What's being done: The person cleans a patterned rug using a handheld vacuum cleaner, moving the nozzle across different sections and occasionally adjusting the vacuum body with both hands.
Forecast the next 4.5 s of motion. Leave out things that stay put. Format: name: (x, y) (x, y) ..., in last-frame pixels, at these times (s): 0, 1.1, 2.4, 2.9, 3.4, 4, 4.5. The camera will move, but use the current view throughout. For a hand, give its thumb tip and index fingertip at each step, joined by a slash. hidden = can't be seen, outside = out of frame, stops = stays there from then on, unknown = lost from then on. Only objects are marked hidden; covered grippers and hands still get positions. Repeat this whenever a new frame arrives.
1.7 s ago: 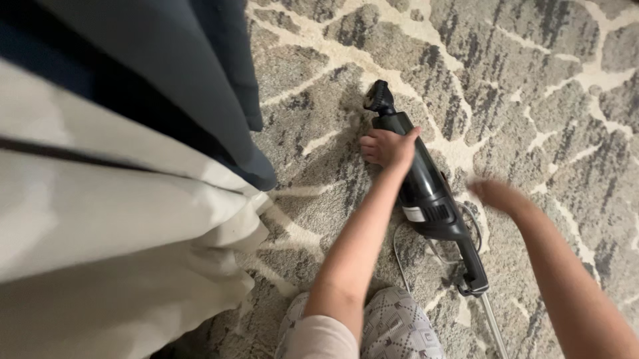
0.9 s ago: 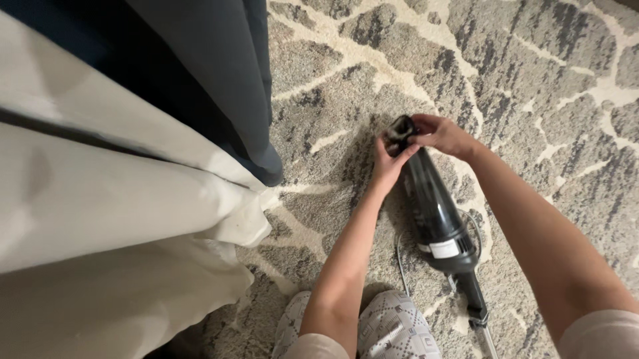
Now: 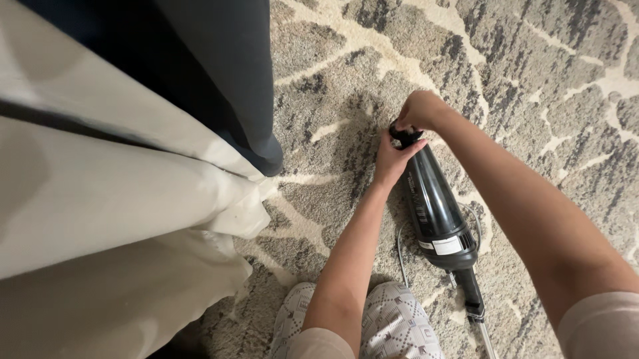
black handheld vacuum cleaner: (440, 219) (440, 224) (411, 232) (461, 108) (416, 3) (416, 77) (445, 14)
left hand: (424, 143)/(406, 132) (424, 146)/(397, 129) (410, 164)/(385, 145) (414, 87)/(395, 69) (374, 73)/(351, 48) (347, 106)/(328, 78) (350, 103)/(335, 69)
right hand: (399, 129)/(400, 125) (440, 111)/(446, 119) (424, 304)/(417, 272) (483, 176)/(490, 170) (429, 63)/(466, 41) (461, 124)/(477, 115) (442, 75)/(488, 53)

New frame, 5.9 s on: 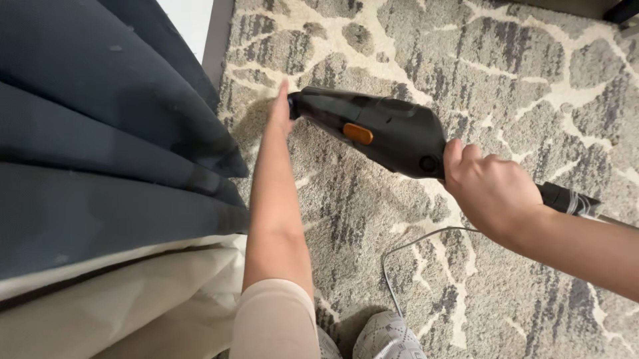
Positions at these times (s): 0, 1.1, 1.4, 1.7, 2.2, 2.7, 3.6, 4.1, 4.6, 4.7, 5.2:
black handheld vacuum cleaner: (384, 130) (319, 130) (315, 87) (348, 154) (336, 224) (367, 296) (379, 239) (315, 70) (271, 15) (270, 4) outside
left hand: (281, 82)/(289, 93) (253, 113)/(245, 111) (312, 169)/(280, 145) (287, 171)/(279, 170) (295, 239)/(293, 232) (302, 244)/(303, 235) (275, 117)/(291, 106) (303, 163)/(253, 135) (302, 168)/(253, 139) (300, 171)/(252, 142) (305, 168)/(253, 138)
right hand: (483, 173)/(463, 137) (356, 189)/(384, 176) (356, 134)/(370, 108) (386, 216)/(400, 198) (375, 290)/(386, 268) outside/(420, 350) (419, 324)/(439, 309) (336, 126)/(373, 119) (292, 62)/(317, 41) (296, 52)/(318, 34) (279, 18)/outside

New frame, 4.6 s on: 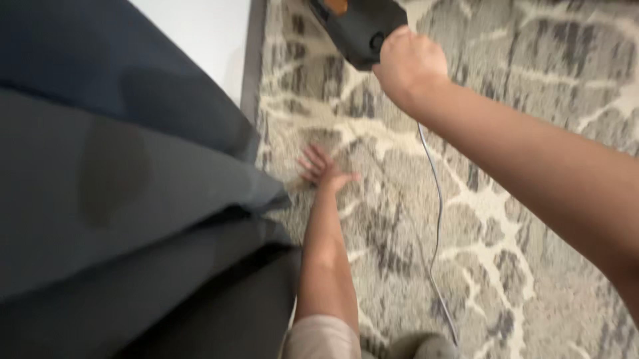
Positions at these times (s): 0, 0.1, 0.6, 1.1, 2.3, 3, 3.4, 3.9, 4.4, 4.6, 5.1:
black handheld vacuum cleaner: (359, 20) (355, 7) outside outside (430, 32) (457, 150) (454, 167) (451, 161) (470, 167) (483, 169) (513, 174)
left hand: (359, 172)/(310, 141) (357, 174)/(309, 143) (362, 171)/(310, 140) (361, 173)/(312, 141) (342, 167)/(326, 139) (377, 252)/(367, 228) (368, 250)/(360, 227) (370, 262)/(361, 237) (368, 270)/(357, 245) (366, 274)/(357, 251) (382, 291)/(358, 275)
right hand: (376, 69)/(405, 47) (377, 58)/(403, 39) (353, 18)/outside outside (475, 85)/(494, 64) (497, 196)/(513, 180) (488, 221)/(514, 202) (478, 222)/(504, 190) (505, 220)/(526, 193) (523, 221)/(537, 196) (567, 213)/(592, 183)

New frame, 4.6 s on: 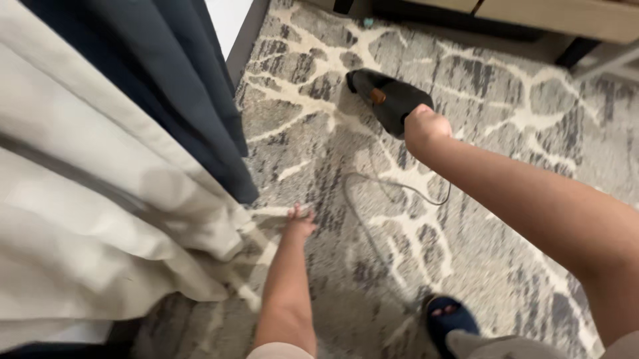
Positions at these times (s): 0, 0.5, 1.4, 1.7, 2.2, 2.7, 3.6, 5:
black handheld vacuum cleaner: (391, 100) (411, 105) (444, 67) (420, 96) (415, 93) (407, 59) (428, 127) (416, 158)
left hand: (318, 225)/(312, 209) (329, 234)/(310, 223) (303, 215)/(305, 199) (339, 170)/(338, 147) (349, 164)/(339, 143) (325, 171)/(316, 151) (354, 178)/(346, 154) (324, 179)/(313, 155)
right hand: (420, 139)/(427, 120) (449, 135)/(460, 112) (477, 94)/(486, 80) (456, 123)/(465, 107) (436, 134)/(467, 123) (418, 97)/(448, 77) (467, 165)/(490, 149) (460, 195)/(483, 178)

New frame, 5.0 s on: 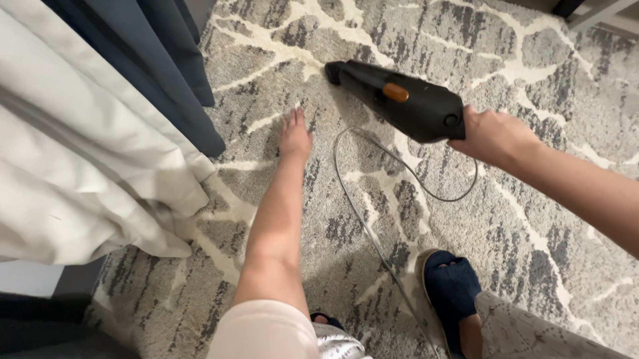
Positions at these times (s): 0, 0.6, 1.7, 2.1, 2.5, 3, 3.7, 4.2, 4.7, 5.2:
black handheld vacuum cleaner: (409, 103) (402, 130) (396, 104) (401, 111) (428, 84) (425, 51) (428, 90) (444, 65) (429, 28) (423, 20)
left hand: (311, 133)/(300, 107) (309, 121)/(307, 88) (315, 118)/(311, 89) (310, 111)/(305, 82) (320, 103)/(309, 71) (320, 122)/(310, 92) (327, 126)/(321, 101) (355, 119)/(352, 95) (324, 141)/(318, 117) (314, 139)/(306, 118)
right hand: (453, 141)/(479, 125) (453, 169)/(473, 150) (456, 126)/(480, 110) (455, 139)/(482, 119) (470, 118)/(509, 96) (468, 80)/(486, 60) (466, 131)/(493, 109) (461, 109)/(505, 91) (437, 69)/(470, 45) (436, 66)/(464, 41)

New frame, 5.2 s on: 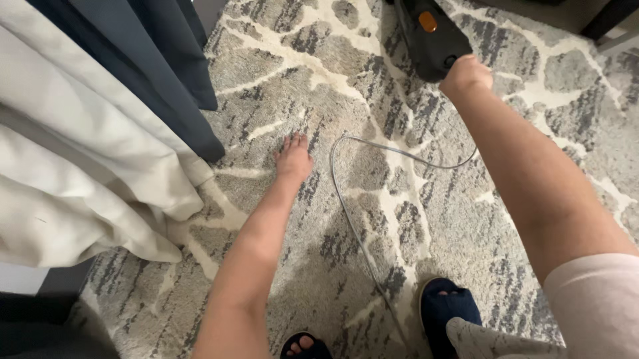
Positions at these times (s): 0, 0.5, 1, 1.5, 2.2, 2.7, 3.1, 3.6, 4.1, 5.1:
black handheld vacuum cleaner: (432, 35) (457, 69) (458, 108) (450, 108) (426, 71) (430, 129) (428, 124) (405, 90) (439, 123) (444, 156)
left hand: (309, 156)/(302, 133) (306, 156)/(298, 134) (309, 160)/(309, 140) (318, 165)/(318, 144) (298, 168)/(300, 147) (316, 156)/(317, 133) (330, 161)/(331, 141) (305, 175)/(303, 155) (318, 160)/(318, 137) (342, 162)/(319, 141)
right hand: (444, 84)/(476, 60) (489, 117)/(512, 107) (502, 158)/(528, 133) (504, 154)/(523, 138) (449, 123)/(488, 102) (483, 177)/(506, 151) (473, 171)/(496, 152) (440, 136)/(465, 119) (493, 176)/(520, 149) (509, 204)/(527, 188)

